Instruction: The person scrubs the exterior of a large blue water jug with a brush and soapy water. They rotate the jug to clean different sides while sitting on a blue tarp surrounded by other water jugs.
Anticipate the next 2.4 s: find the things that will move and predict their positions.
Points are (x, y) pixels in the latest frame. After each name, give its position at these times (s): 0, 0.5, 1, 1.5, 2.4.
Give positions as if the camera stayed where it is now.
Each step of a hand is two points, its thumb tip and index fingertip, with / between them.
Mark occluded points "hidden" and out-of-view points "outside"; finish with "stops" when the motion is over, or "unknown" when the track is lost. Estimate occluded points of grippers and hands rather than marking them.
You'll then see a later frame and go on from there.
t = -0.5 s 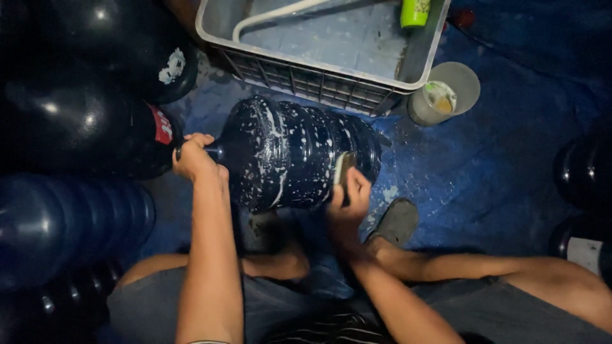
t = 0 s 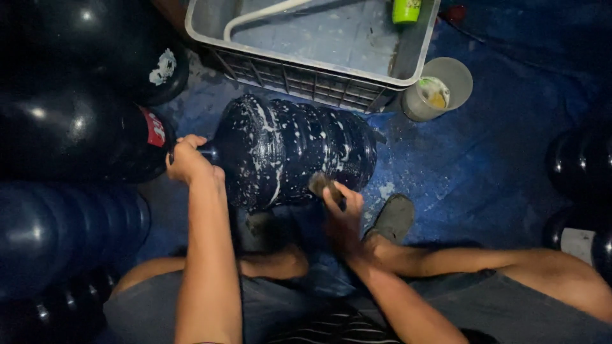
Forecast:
soapy blue water jug: (287, 154) (283, 148) (274, 148) (275, 162) (280, 162)
handheld scrub brush: (326, 189) (323, 191) (331, 154) (325, 188) (373, 158)
left hand: (201, 136)/(179, 142) (190, 141)/(184, 153) (209, 117)/(183, 124) (202, 133)/(184, 135) (195, 130)/(180, 126)
right hand: (326, 197)/(327, 187) (327, 193)/(320, 189) (335, 170)/(333, 152) (332, 172)/(330, 160) (375, 175)/(373, 166)

